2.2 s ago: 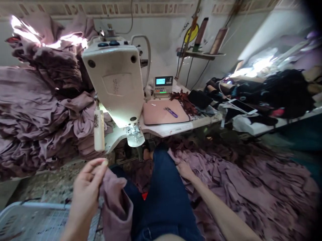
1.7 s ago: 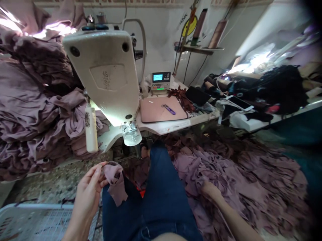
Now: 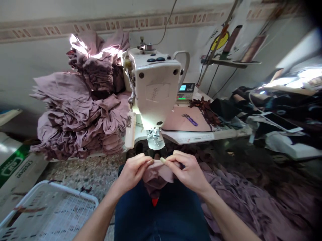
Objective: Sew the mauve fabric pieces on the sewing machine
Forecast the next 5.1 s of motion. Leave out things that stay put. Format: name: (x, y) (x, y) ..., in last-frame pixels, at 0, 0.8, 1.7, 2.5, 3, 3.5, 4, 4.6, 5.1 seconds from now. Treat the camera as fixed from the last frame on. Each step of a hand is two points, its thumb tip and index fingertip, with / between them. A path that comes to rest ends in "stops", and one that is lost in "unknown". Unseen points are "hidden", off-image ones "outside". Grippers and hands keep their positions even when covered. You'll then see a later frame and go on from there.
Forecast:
mauve fabric piece: (157, 175) (159, 157) (144, 155) (165, 185) (161, 178) (159, 167) (159, 155) (161, 161) (161, 159)
left hand: (150, 161)/(153, 167) (152, 137)/(145, 140) (136, 142)/(131, 143) (166, 192)/(164, 186) (153, 168)/(156, 164) (150, 150)/(152, 156) (151, 137)/(145, 140) (131, 143)/(131, 144) (88, 116)/(87, 118)
right hand: (164, 159)/(165, 167) (166, 136)/(168, 145) (163, 154)/(158, 159) (160, 185)/(164, 193) (164, 165)/(166, 172) (165, 147)/(168, 153) (168, 136)/(169, 141) (178, 155)/(179, 163) (176, 161)/(179, 170)

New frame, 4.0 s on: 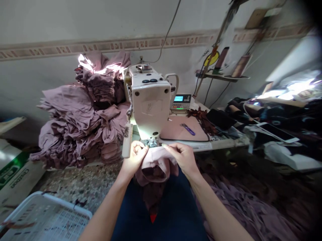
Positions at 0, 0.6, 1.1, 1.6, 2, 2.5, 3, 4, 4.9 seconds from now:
mauve fabric piece: (156, 165) (159, 171) (159, 169) (207, 201) hidden hidden hidden hidden hidden
mauve fabric piece: hidden (67, 102) (68, 106) (135, 189) (149, 197) (159, 193) (154, 186) (161, 165) (146, 165)
left hand: (149, 146)/(143, 149) (129, 152)/(129, 153) (90, 125)/(88, 127) (136, 176)/(137, 173) (148, 183)/(149, 182) (154, 185)/(151, 190) (145, 171)/(149, 175) (151, 144)/(144, 147) (138, 152)/(138, 156)
right hand: (165, 145)/(166, 151) (175, 165)/(177, 174) (174, 172)/(177, 182) (194, 176)/(201, 186) (140, 202)/(145, 203) (161, 182)/(162, 192) (164, 171)/(163, 179) (168, 145)/(169, 152) (153, 166)/(148, 168)

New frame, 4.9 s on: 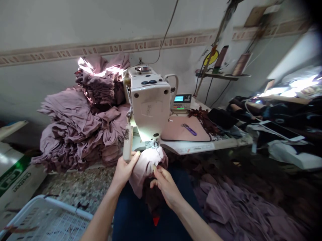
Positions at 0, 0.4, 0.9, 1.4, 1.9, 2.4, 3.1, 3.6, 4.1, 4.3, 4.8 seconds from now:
mauve fabric piece: (147, 167) (167, 191) (161, 200) (158, 187) (158, 174) (157, 164) (168, 175) (203, 201) hidden hidden hidden
mauve fabric piece: hidden hidden hidden hidden hidden (64, 105) (68, 111) (121, 169) (149, 203) (157, 196) (155, 192)
left hand: (139, 154)/(139, 157) (152, 182)/(150, 183) (156, 187)/(155, 191) (149, 170)/(152, 177) (150, 155)/(144, 159) (149, 146)/(143, 150) (88, 130)/(82, 131) (130, 171)/(129, 167) (150, 193)/(148, 192) (152, 192)/(149, 198) (149, 179)/(152, 181)
right hand: (154, 168)/(149, 170) (162, 185)/(166, 193) (163, 188)/(168, 195) (164, 169)/(166, 178) (163, 152)/(166, 160) (166, 147)/(167, 153) (182, 164)/(180, 179) (201, 172)/(205, 178) (148, 197)/(151, 199) (157, 191)/(160, 197) (163, 178)/(165, 184)

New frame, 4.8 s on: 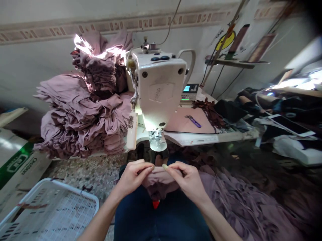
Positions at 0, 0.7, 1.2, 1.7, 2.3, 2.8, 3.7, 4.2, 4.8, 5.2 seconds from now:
mauve fabric piece: (160, 181) (161, 168) (163, 175) (161, 158) (159, 157) (147, 157) (165, 197) (161, 182) (164, 162) (164, 157)
left hand: (151, 168)/(154, 169) (152, 148)/(151, 155) (150, 159)/(154, 163) (153, 142)/(147, 146) (148, 137)/(144, 141) (138, 143)/(135, 147) (159, 179)/(154, 185) (151, 162)/(154, 165) (153, 140)/(146, 143) (153, 134)/(147, 139)
right hand: (166, 167)/(167, 173) (170, 147)/(169, 151) (170, 157)/(170, 164) (170, 141)/(170, 147) (172, 140)/(170, 143) (154, 160)/(149, 162) (167, 180)/(168, 185) (169, 162)/(169, 168) (172, 141)/(171, 145) (174, 140)/(173, 144)

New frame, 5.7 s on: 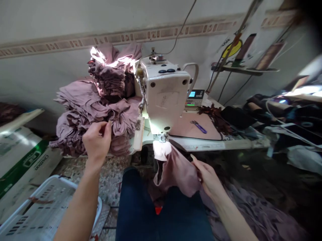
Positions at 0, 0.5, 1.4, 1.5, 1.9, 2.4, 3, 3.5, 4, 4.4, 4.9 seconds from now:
mauve fabric piece: (177, 171) (199, 183) hidden hidden hidden hidden hidden hidden hidden hidden hidden
mauve fabric piece: (80, 96) (81, 97) (163, 187) (166, 186) (166, 192) (160, 181) (163, 168) (167, 159) (157, 161) (154, 160) (170, 192)
left hand: (109, 124)/(107, 127) (100, 113)/(99, 114) (154, 182)/(153, 179) (156, 181)/(152, 185) (162, 183)/(158, 190) (153, 170)/(157, 173) (156, 150)/(153, 158) (159, 139)/(153, 140) (147, 147)/(142, 149) (148, 146)/(145, 149) (166, 185)/(165, 176)
right hand: (192, 157)/(191, 167) (218, 165)/(220, 171) (162, 184)/(166, 173) (162, 186)/(164, 179) (166, 186)/(170, 191) (172, 172)/(171, 182) (174, 151)/(176, 160) (176, 141)/(178, 149) (179, 152)/(176, 155) (162, 157)/(158, 163) (169, 193)/(177, 203)

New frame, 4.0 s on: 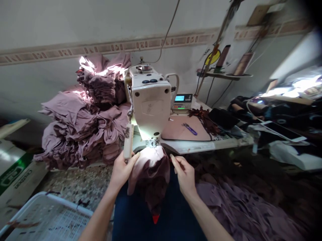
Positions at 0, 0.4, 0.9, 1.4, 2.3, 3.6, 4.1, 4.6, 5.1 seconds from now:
mauve fabric piece: (148, 167) (145, 167) (162, 199) (165, 195) (161, 171) (171, 178) hidden hidden hidden
mauve fabric piece: hidden hidden hidden hidden (64, 106) (69, 114) (151, 202) (167, 207) (157, 188)
left hand: (139, 153)/(134, 156) (140, 153)/(138, 156) (160, 192)/(159, 182) (154, 183)/(153, 184) (149, 150)/(144, 154) (93, 131)/(91, 135) (151, 180)/(151, 185) (157, 198)/(154, 205) (150, 176)/(155, 177)
right hand: (171, 156)/(169, 159) (154, 163)/(151, 170) (163, 200)/(171, 210) (166, 179)/(169, 186) (166, 150)/(167, 155) (187, 174)/(190, 180) (153, 209)/(154, 195) (162, 200)/(165, 207) (164, 177)/(165, 186)

